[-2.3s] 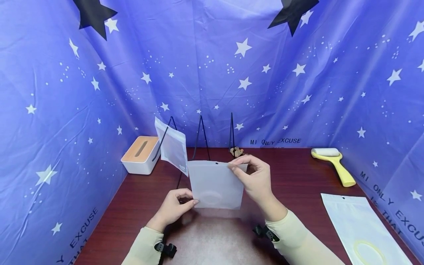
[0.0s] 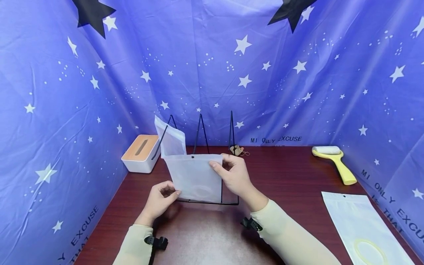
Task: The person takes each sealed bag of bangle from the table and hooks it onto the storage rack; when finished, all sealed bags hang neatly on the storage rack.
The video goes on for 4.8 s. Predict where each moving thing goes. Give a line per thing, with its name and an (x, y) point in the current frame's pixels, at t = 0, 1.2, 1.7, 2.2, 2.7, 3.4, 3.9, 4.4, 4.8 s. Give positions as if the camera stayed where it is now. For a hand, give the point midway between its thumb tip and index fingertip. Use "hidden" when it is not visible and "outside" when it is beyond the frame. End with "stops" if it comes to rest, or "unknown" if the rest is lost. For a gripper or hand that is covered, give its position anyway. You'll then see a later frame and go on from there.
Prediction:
sealed bag with pale bangle: (196, 178) (196, 169) (198, 163) (198, 159) (198, 155) (200, 151) stops
left hand: (180, 194) (181, 181) (182, 175) (183, 172) (183, 168) (184, 165) stops
right hand: (217, 167) (220, 158) (220, 153) (219, 148) (216, 141) (217, 136) stops

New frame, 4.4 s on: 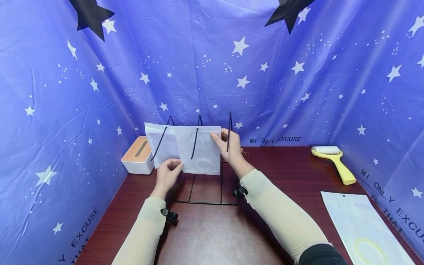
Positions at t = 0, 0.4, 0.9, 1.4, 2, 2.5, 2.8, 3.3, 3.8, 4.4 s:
left hand: (185, 164) (184, 163) (181, 166) (180, 172) (178, 180) (177, 189) (178, 191) (179, 194) stops
right hand: (216, 136) (216, 137) (218, 138) (226, 140) (244, 153) (259, 162) (271, 161) (290, 165) (309, 167) (332, 174)

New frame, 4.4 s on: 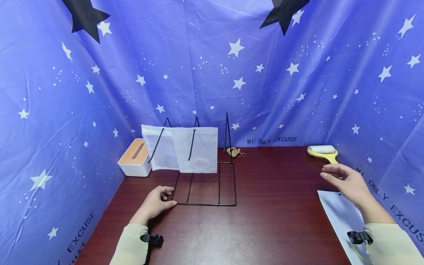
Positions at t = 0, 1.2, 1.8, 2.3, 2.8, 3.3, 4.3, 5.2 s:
sealed bag with yellow bangle: (350, 226) (350, 226) (350, 226) (353, 234) (353, 234) (349, 233) (333, 222) (326, 215)
right hand: (327, 173) (349, 187) (352, 192) (351, 196) (351, 200) (351, 198) (345, 184) (343, 176)

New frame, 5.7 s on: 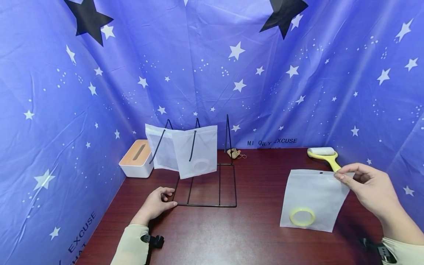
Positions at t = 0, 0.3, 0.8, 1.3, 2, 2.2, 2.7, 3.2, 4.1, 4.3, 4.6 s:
sealed bag with yellow bangle: (313, 200) (312, 194) (306, 191) (296, 188) (285, 186) (282, 186) (275, 184) (268, 184) (253, 183) (249, 184) (244, 184)
right hand: (342, 174) (343, 171) (336, 166) (324, 165) (312, 162) (308, 162) (300, 160) (291, 159) (276, 158) (271, 158) (266, 158)

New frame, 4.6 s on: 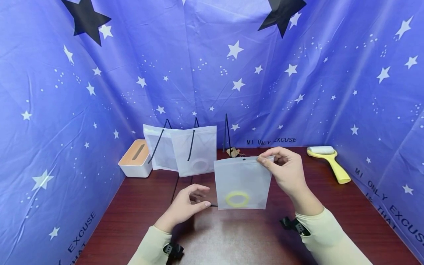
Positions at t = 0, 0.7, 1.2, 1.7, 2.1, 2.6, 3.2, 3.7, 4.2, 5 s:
sealed bag with yellow bangle: (242, 183) (229, 184) (225, 180) (223, 177) (223, 174) (222, 169) (223, 161) (223, 156) (224, 153) hidden
left hand: (212, 198) (214, 201) (210, 197) (208, 194) (209, 189) (209, 183) (206, 172) (206, 168) (208, 165) unknown
right hand: (264, 158) (249, 158) (245, 155) (243, 151) (243, 148) (242, 146) (242, 139) (241, 132) (241, 129) unknown

